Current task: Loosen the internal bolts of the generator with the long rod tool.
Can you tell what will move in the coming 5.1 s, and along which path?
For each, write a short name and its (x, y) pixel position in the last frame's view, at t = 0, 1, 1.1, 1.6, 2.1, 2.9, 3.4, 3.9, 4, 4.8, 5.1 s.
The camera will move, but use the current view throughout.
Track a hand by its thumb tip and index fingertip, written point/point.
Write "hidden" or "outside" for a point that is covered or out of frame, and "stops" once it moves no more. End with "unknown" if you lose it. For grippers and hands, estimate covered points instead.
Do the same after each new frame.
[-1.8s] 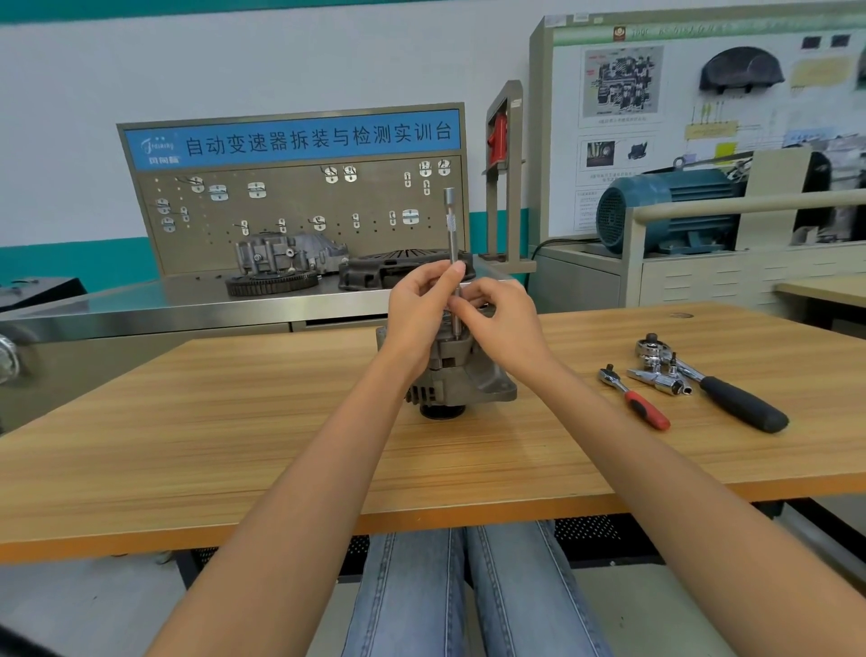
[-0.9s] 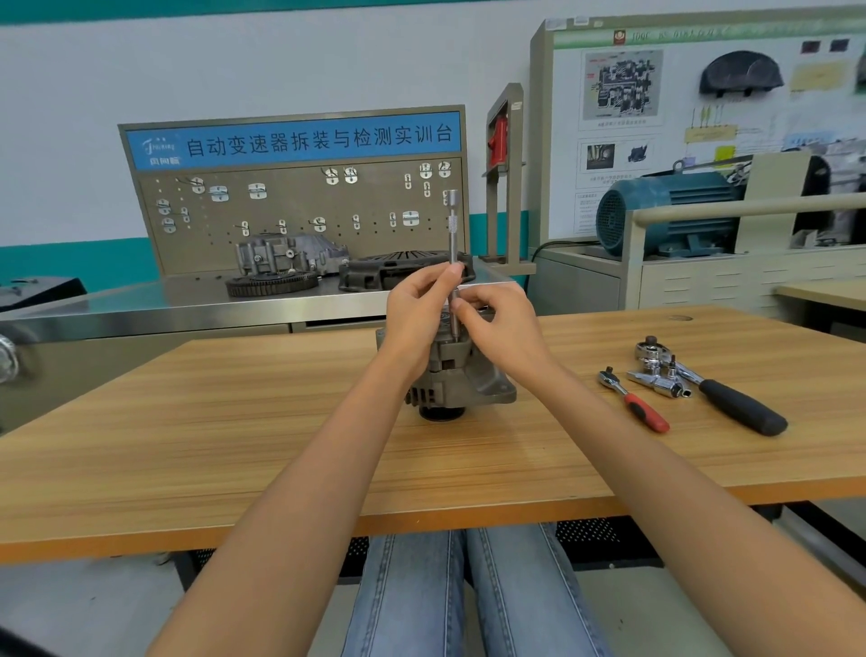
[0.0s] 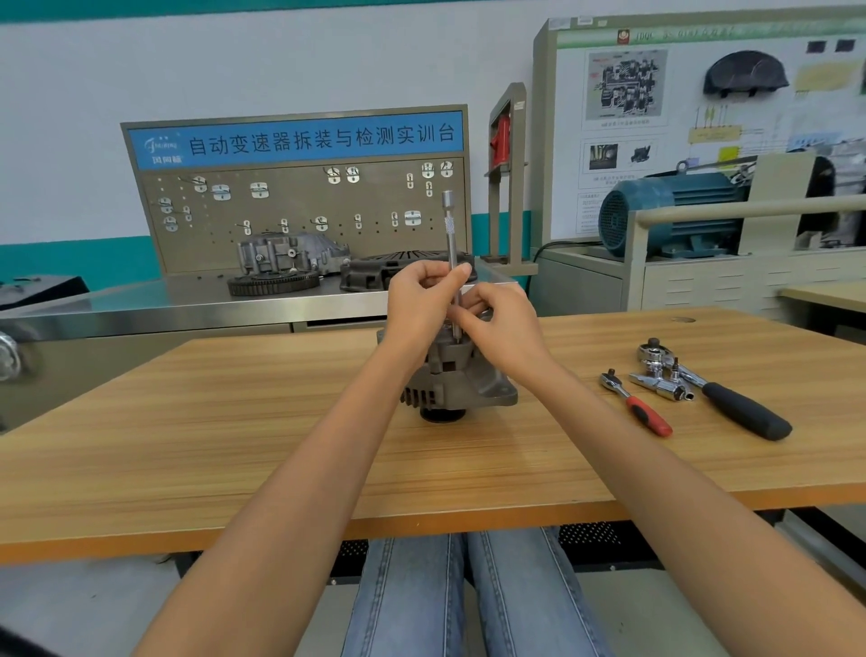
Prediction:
left hand: (462, 263)/(458, 265) (470, 260)/(451, 256) (473, 261)/(458, 263) (458, 252)/(466, 245) (470, 256)/(456, 252) (454, 257)/(456, 248) (463, 259)/(456, 248) (471, 270)/(477, 267) (469, 266)/(477, 270) (460, 272)/(466, 278) (453, 272)/(475, 271)

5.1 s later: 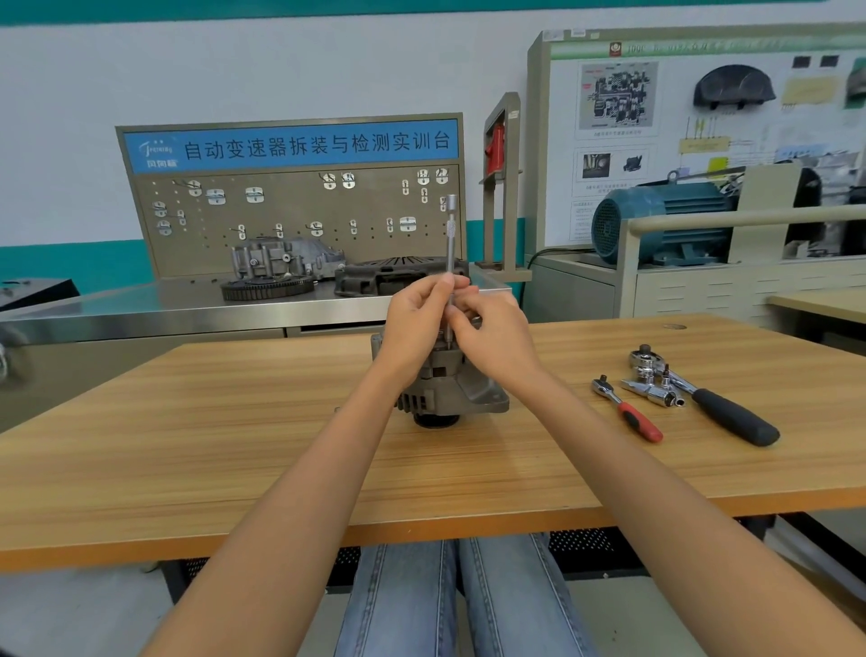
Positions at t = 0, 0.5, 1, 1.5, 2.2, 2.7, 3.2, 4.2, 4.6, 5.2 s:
left hand: (446, 278)/(468, 278) (458, 280)/(466, 280) (452, 280)/(466, 281) (446, 279)/(465, 278) (442, 280)/(455, 276) (447, 281)/(446, 289) (451, 282)/(459, 287) (455, 271)/(436, 272) (436, 238)/(443, 229) (457, 239)/(434, 236)
right hand: (445, 304)/(438, 314) (443, 300)/(440, 308) (445, 303)/(439, 313) (442, 303)/(438, 301) (444, 302)/(442, 302) (438, 306)/(441, 308) (443, 303)/(441, 314) (428, 288)/(449, 294) (432, 290)/(431, 298) (415, 303)/(451, 315)

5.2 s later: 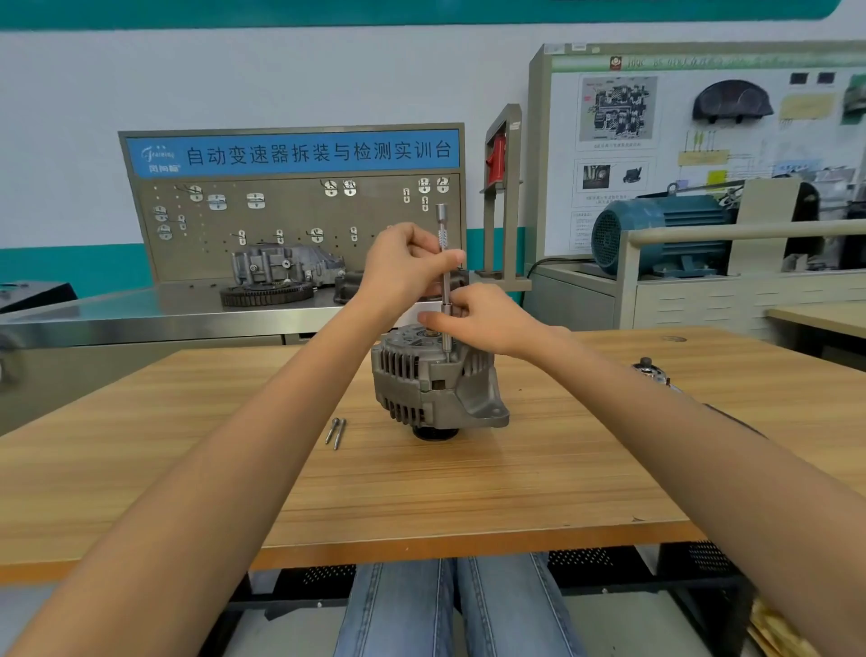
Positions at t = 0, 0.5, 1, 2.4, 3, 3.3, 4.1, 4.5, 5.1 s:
left hand: (459, 251)/(436, 248) (463, 243)/(449, 253) (465, 260)/(457, 257) (453, 267)/(448, 253) (450, 271)/(447, 265) (457, 270)/(440, 268) (458, 267)/(442, 265) (457, 272)/(442, 271) (459, 275)/(459, 272)
right hand: (416, 316)/(452, 328) (426, 311)/(462, 336) (428, 312)/(456, 334) (436, 312)/(457, 336) (430, 314)/(456, 334) stops

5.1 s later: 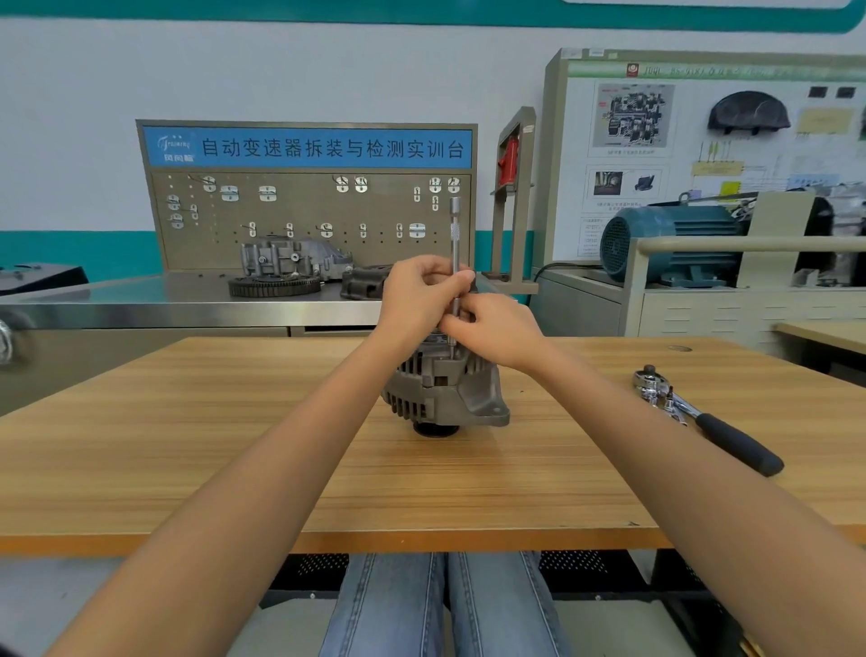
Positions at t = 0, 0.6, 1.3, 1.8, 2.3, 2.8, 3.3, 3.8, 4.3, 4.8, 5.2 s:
long metal socket rod: (455, 268) (459, 268) (460, 269) (449, 268) (453, 268) (456, 268) (455, 266) (455, 266) (462, 266) (464, 266) (472, 265)
left hand: (466, 273)/(466, 270) (457, 280)/(466, 276) (457, 286)/(474, 287) (462, 289)/(460, 296) (459, 284)/(470, 290) (454, 277)/(473, 272) (462, 282)/(463, 289) (457, 286)/(461, 286) (458, 283)/(470, 284) (453, 281)/(472, 280) (459, 278)/(481, 282)

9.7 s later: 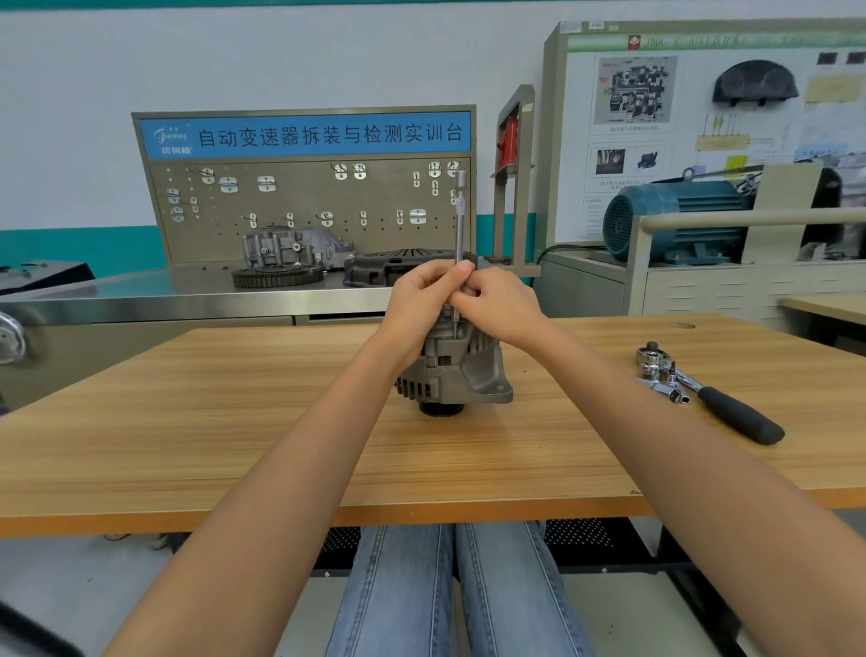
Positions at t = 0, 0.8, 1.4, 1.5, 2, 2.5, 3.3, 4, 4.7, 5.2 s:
left hand: (465, 267)/(476, 270) (459, 260)/(467, 265) (463, 263)/(466, 269) (467, 262)/(465, 268) (461, 262)/(468, 264) (455, 260)/(471, 260) (462, 263)/(470, 270) (463, 270)/(469, 270) (452, 278)/(469, 272) (453, 278)/(453, 271)
right hand: (445, 286)/(465, 309) (438, 285)/(467, 307) (445, 283)/(466, 310) (445, 285)/(464, 309) (442, 287)/(464, 307) (442, 286)/(461, 309) (442, 284)/(446, 294) (441, 290)/(447, 294) (447, 292)/(450, 308) (448, 294)/(453, 290)

